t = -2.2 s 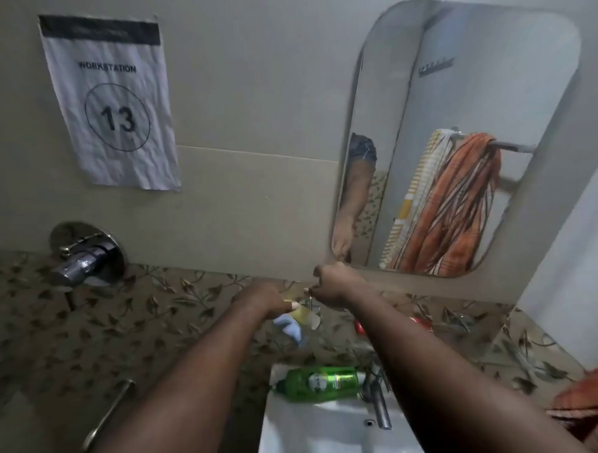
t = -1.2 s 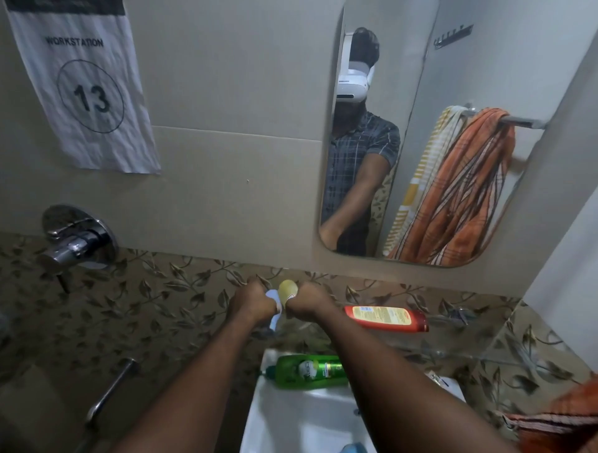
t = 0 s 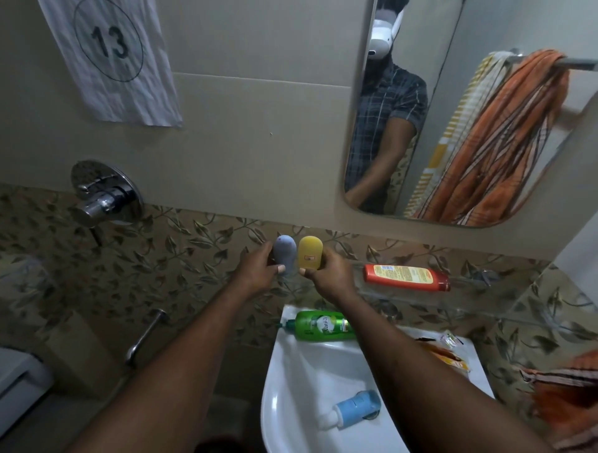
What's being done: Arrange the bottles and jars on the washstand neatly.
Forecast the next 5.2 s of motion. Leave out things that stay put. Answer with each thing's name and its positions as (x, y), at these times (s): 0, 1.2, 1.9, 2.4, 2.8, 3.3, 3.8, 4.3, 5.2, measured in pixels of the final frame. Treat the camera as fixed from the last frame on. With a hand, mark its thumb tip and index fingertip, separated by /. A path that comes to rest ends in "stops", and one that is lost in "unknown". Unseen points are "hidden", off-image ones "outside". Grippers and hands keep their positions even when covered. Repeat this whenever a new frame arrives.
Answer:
red conditioner bottle: (406, 276) (408, 278) (356, 251) (346, 246) stops
green pump bottle: (320, 326) (320, 326) (320, 326) (320, 326) (320, 326) (320, 326) (322, 326) (319, 335) (435, 295)
left hand: (281, 268)/(278, 245) (399, 295)/(381, 304) (342, 267)/(341, 249) (329, 288)/(326, 275) (330, 290)/(326, 278) (315, 307)/(317, 307) (296, 338)/(281, 328) (313, 332)/(305, 336) (442, 317)/(432, 300)
right hand: (299, 271)/(309, 257) (417, 308)/(426, 275) (340, 277)/(347, 255) (334, 264)/(341, 242) (332, 274)/(343, 249) (351, 282)/(364, 280) (332, 339)/(325, 309) (324, 347)/(325, 325) (429, 331)/(440, 295)

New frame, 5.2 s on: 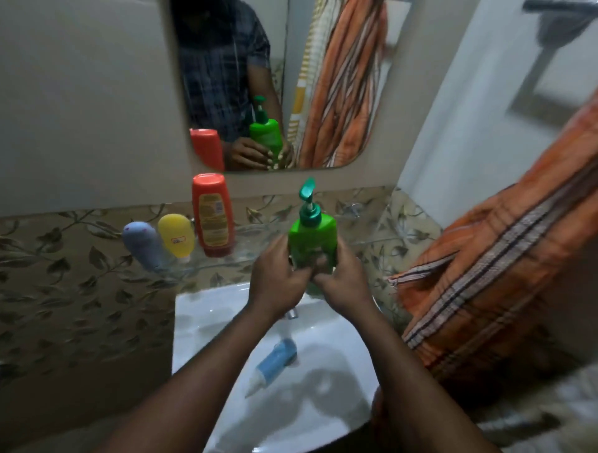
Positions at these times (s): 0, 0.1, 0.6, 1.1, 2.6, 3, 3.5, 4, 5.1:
green pump bottle: (313, 241) (330, 218) (357, 184) (372, 183) (382, 189) stops
light blue bottle with white pump: (274, 364) (274, 364) (274, 364) (274, 364) (274, 364) (274, 364) (274, 362) (285, 331) (340, 205)
left hand: (319, 261)/(309, 248) (332, 240)/(324, 229) (364, 195)/(349, 185) (369, 209)/(357, 195) (314, 294)/(312, 296) (265, 366)/(261, 358) (257, 384)/(252, 376) (276, 309)/(274, 298) (343, 218)/(333, 199)
right hand: (312, 277)/(315, 241) (324, 257)/(335, 221) (349, 217)/(365, 200) (362, 214)/(380, 197) (322, 304)/(317, 296) (267, 372)/(269, 365) (274, 383)/(265, 358) (272, 342)/(284, 323) (337, 225)/(346, 205)

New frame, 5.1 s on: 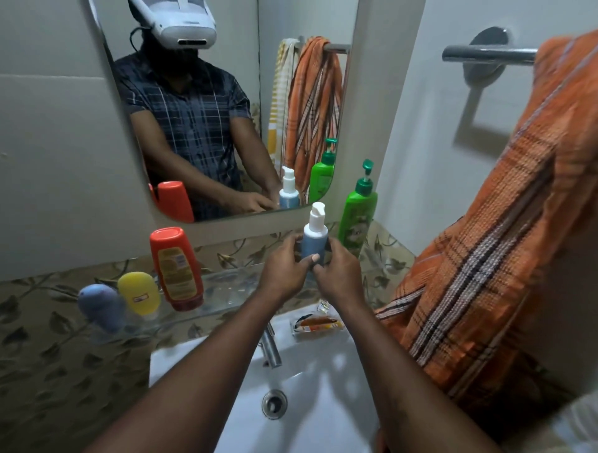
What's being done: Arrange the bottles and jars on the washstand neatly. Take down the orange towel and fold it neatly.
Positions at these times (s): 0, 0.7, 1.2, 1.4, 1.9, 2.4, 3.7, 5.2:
orange striped towel: (505, 243) (505, 243) (505, 243) (505, 243) (505, 243) (505, 243) (563, 431) outside
left hand: (316, 255)/(306, 237) (318, 251)/(308, 239) (319, 257)/(304, 246) (319, 264)/(303, 250) (310, 290)/(306, 282) (375, 284)/(372, 284) outside outside
right hand: (312, 262)/(319, 241) (319, 262)/(327, 243) (320, 267)/(334, 241) (321, 273)/(340, 251) (316, 297)/(324, 290) (373, 305)/(379, 288) outside/(463, 450) outside

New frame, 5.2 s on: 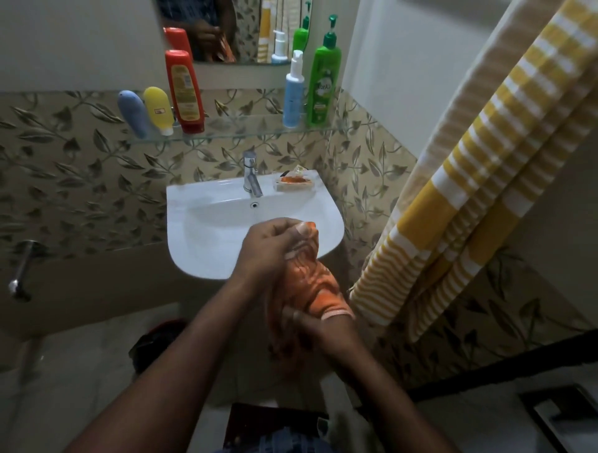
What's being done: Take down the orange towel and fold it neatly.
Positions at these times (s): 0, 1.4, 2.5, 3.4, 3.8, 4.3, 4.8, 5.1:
orange striped towel: (301, 290) (301, 324) (292, 289) (296, 319) (293, 340) (295, 322) (300, 316) (301, 321)
left hand: (303, 228)/(310, 234) (333, 262)/(333, 228) (292, 221)/(285, 227) (292, 238)/(298, 240) (301, 228)/(286, 241) (288, 232)/(293, 231) (298, 249)/(297, 259) (283, 248)/(284, 251)
right hand: (280, 321)/(292, 306) (325, 227)/(317, 228) (356, 208)/(346, 204) (352, 209)/(347, 219) (291, 248)/(305, 253) (346, 228)/(329, 219) (330, 217)/(327, 225) (324, 240)/(329, 222)

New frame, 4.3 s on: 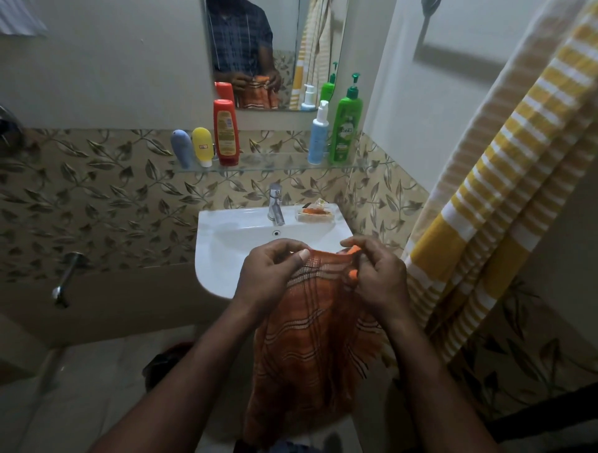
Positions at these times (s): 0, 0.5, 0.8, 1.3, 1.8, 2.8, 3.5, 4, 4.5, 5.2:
orange striped towel: (306, 336) (311, 331) (311, 336) (323, 345) (317, 360) (322, 353) (313, 350) (300, 372) (307, 360) (305, 361)
left hand: (305, 252)/(310, 252) (313, 268)/(312, 279) (300, 267)/(300, 270) (318, 302)/(316, 308) (331, 277)/(328, 282) (321, 317)/(318, 317) (298, 300)/(302, 296) (322, 286)/(324, 289) (259, 299)/(269, 293) (259, 279)/(271, 276)
right hand: (359, 254)/(343, 244) (344, 241)/(341, 249) (338, 262)/(343, 247) (364, 241)/(362, 255) (320, 291)/(325, 297) (362, 258)/(363, 270) (355, 260)/(356, 274) (306, 307)/(310, 298) (334, 283)/(336, 292) (315, 308)/(320, 314)

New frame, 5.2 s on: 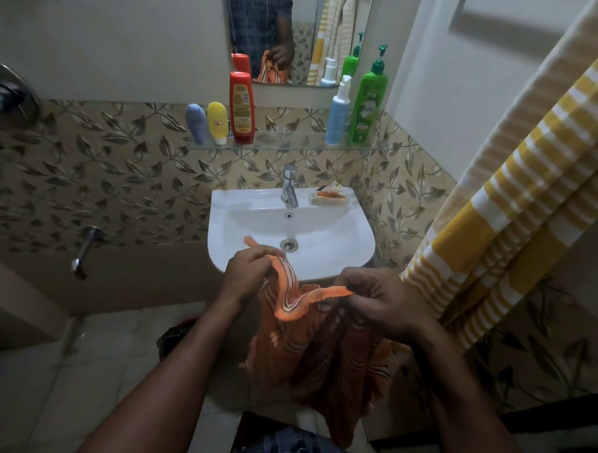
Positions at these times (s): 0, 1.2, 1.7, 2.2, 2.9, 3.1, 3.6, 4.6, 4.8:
orange striped towel: (318, 346) (310, 346) (327, 335) (325, 338) (303, 341) (303, 347) (317, 353) (309, 338) (306, 340)
left hand: (273, 261)/(285, 259) (318, 248)/(311, 240) (335, 261)/(351, 258) (335, 258)/(332, 260) (317, 296)/(320, 266) (311, 296)/(319, 269) (334, 284)/(337, 291) (310, 259)/(313, 258) (315, 255)/(320, 255)
right hand: (331, 294)/(335, 300) (321, 257)/(316, 265) (402, 219)/(366, 226) (339, 261)/(348, 245) (338, 276)/(336, 264) (336, 273)/(335, 265) (341, 263)/(340, 258) (343, 269)/(339, 263) (321, 269)/(323, 266)

